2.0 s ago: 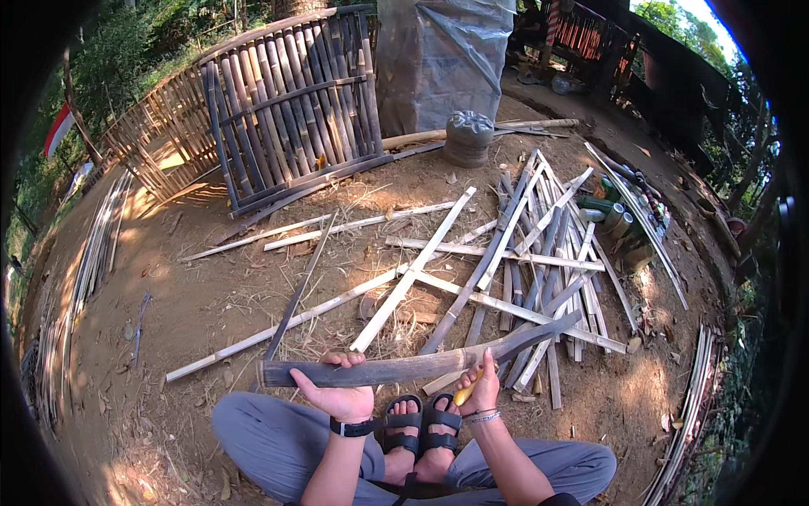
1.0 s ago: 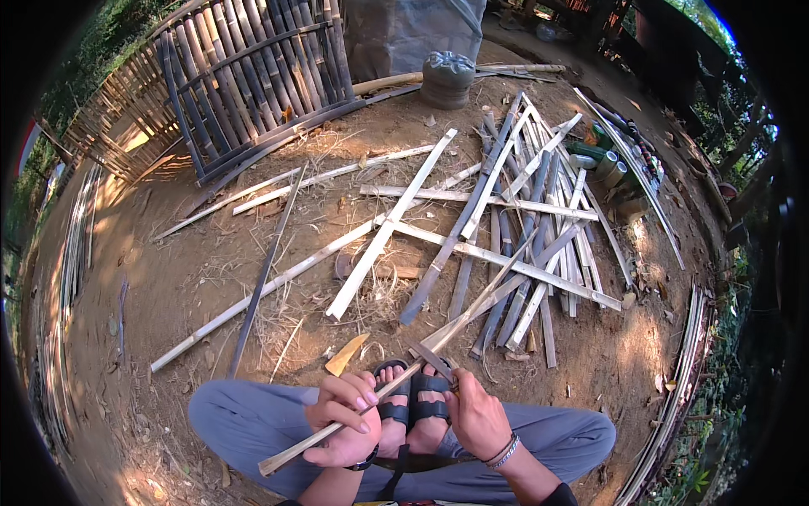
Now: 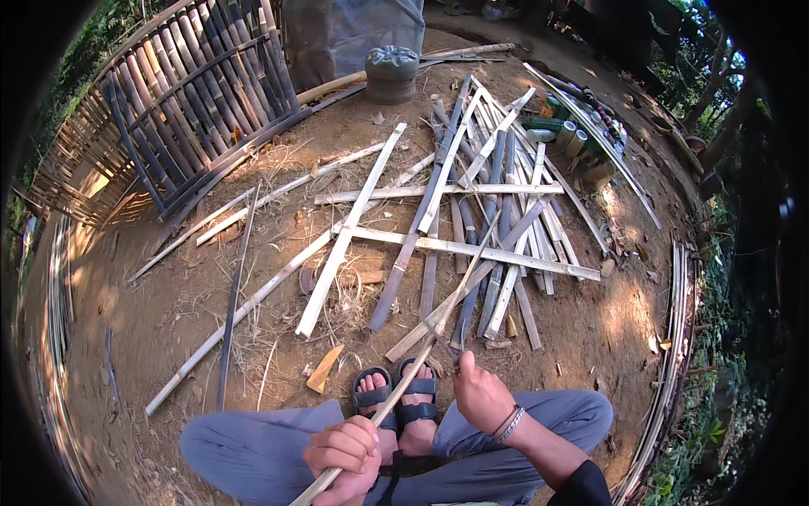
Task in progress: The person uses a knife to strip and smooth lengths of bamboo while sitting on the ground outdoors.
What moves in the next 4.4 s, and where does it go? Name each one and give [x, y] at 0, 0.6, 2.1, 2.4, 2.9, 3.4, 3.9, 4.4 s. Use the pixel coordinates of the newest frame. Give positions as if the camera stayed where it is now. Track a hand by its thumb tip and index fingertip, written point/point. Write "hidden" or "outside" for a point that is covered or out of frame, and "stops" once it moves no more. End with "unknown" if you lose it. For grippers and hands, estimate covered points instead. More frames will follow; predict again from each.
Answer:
dark split bamboo slat: [407, 378] [404, 358] [407, 350] [400, 353] [386, 353] [383, 355] [382, 347] [387, 331]
yellow-handled knife: [451, 352] [436, 352] [441, 289] [447, 299] [412, 335] [443, 300] [415, 314] [448, 284]
left hand: outside/[359, 468] [278, 487]/[334, 460] [251, 505]/[309, 475] outside/[293, 479] [200, 505]/[249, 484] [196, 499]/[246, 480] [185, 485]/[235, 470] [176, 462]/[224, 451]
right hand: [453, 381]/[464, 371] [439, 370]/[456, 365] [461, 325]/[455, 289] [460, 330]/[456, 296] [436, 357]/[426, 321] [454, 328]/[450, 294] [440, 347]/[429, 312] [455, 306]/[449, 277]

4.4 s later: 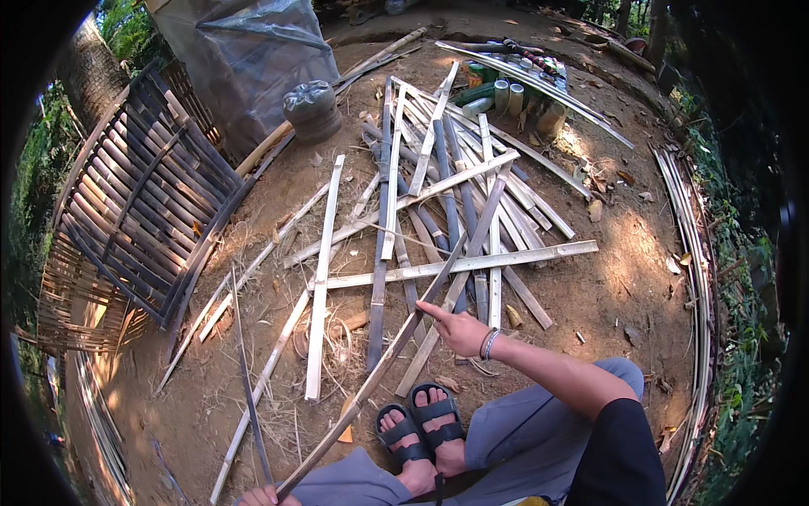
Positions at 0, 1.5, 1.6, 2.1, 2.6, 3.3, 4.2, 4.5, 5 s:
dark split bamboo slat: [375, 377] [380, 364] [357, 383] [337, 410] [338, 425] [364, 422] [376, 405] stops
yellow-handled knife: [423, 307] [479, 246] [451, 245] [420, 369] [385, 418] [399, 418] [400, 406] [390, 416] [432, 349]
left hand: outside outside/[251, 504] outside outside/[217, 502] outside outside stops
right hand: [438, 326]/[422, 299] [482, 262]/[474, 242] [465, 270]/[457, 244] [418, 385]/[420, 358] [389, 428]/[405, 420] [403, 428]/[418, 425] [402, 412]/[419, 409] [399, 424]/[417, 417] [430, 358]/[446, 370]

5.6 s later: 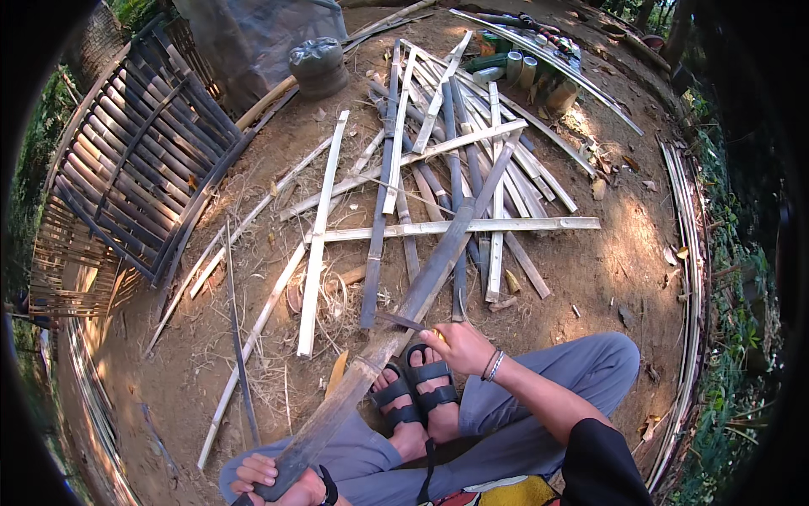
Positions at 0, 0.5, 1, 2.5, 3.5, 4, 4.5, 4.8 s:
yellow-handled knife: [420, 328] [449, 278] [415, 313] [404, 327] [361, 384] [380, 368] [391, 354] [440, 281]
left hand: [250, 490]/[251, 486] [247, 489]/[251, 484] [228, 477]/[237, 475] [229, 468]/[239, 465] stops
right hand: [423, 333]/[441, 344] [453, 281]/[466, 301] [422, 317]/[438, 330] [412, 333]/[430, 341] [370, 393]/[390, 386] [393, 371]/[412, 367] [396, 362]/[416, 367] [442, 288]/[455, 306]

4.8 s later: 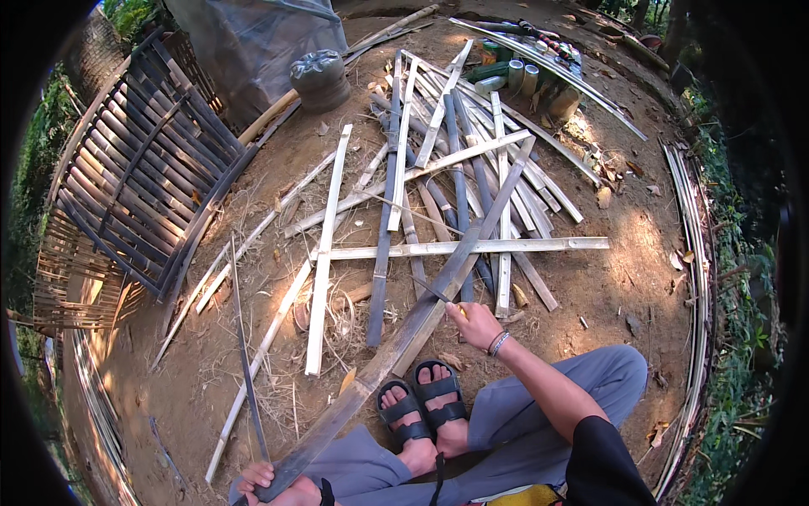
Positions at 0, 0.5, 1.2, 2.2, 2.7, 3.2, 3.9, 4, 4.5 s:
dark split bamboo slat: [372, 376] [369, 379] [361, 378] [358, 384] [355, 387] [356, 387] [362, 376] [361, 377] [364, 370]
yellow-handled knife: [445, 300] [449, 286] [434, 315] [405, 349] [432, 324] [437, 311] [444, 304] [435, 313] [447, 299]
left hand: [242, 490]/[254, 488] [232, 496]/[248, 490] [216, 489]/[226, 481] [218, 485]/[230, 484] [221, 488]/[232, 485] [218, 491]/[229, 486] [219, 486]/[228, 478] stops
right hand: [447, 307]/[461, 324] [452, 292]/[465, 310] [437, 321]/[455, 332] [413, 358]/[429, 366] [433, 329]/[450, 345] [440, 315]/[456, 331] [446, 306]/[462, 321] [440, 313]/[457, 328] [454, 296]/[464, 311]

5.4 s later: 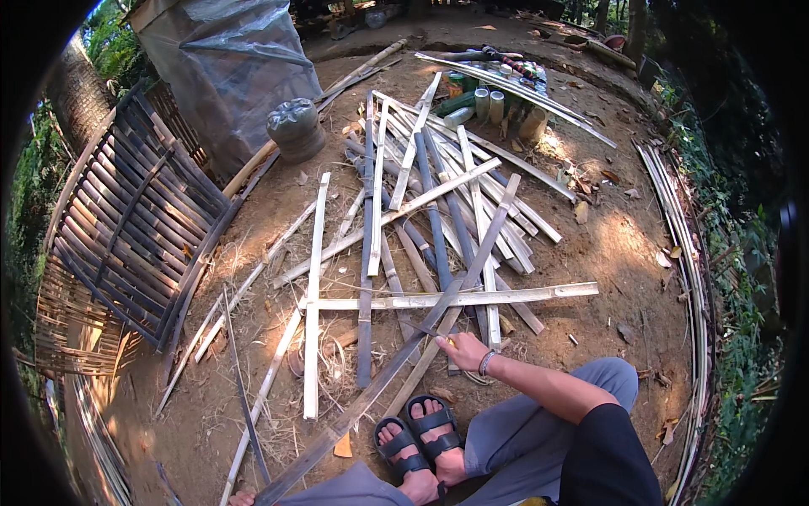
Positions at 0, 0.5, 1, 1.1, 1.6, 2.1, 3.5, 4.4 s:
dark split bamboo slat: [360, 405] [344, 419] [313, 454] [302, 484] [295, 487] [300, 463] [306, 442] [301, 457]
yellow-handled knife: [436, 334] [419, 346] [389, 378] [367, 414] [368, 440] [406, 377] [420, 357] [421, 357]
left hand: outside outside/[242, 505] [238, 502]/[226, 467] outside outside outside outside outside
right hand: [442, 333]/[456, 346] [419, 352]/[437, 363] [397, 403]/[413, 387] [389, 436]/[403, 418] [386, 452]/[396, 441] [419, 393]/[422, 384] [424, 374]/[428, 367] [424, 377]/[431, 371]

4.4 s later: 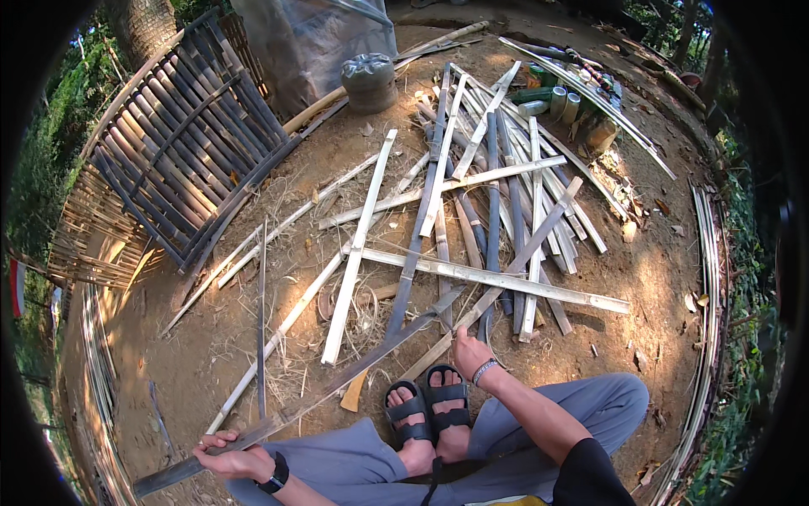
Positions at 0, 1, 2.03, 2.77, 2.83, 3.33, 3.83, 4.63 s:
dark split bamboo slat: [310, 402] [308, 397] [313, 402] [327, 391] [321, 392] [316, 397] [273, 409] [336, 417]
yellow-handled knife: [450, 328] [407, 377] [444, 329] [459, 325] [446, 332] [455, 321] [456, 320] [413, 367]
left hand: [191, 448]/[208, 445] [189, 444]/[207, 444] [192, 448]/[208, 450] [189, 444]/[204, 445] [186, 446]/[201, 447] [185, 447]/[203, 448] [174, 448]/[180, 414] [198, 505]/[232, 495]
right hand: [448, 348]/[456, 344] [416, 389]/[426, 378] [441, 346]/[452, 342] [462, 336]/[470, 333] [451, 344]/[459, 339] [459, 336]/[467, 333] [455, 347]/[465, 340] [421, 369]/[437, 376]

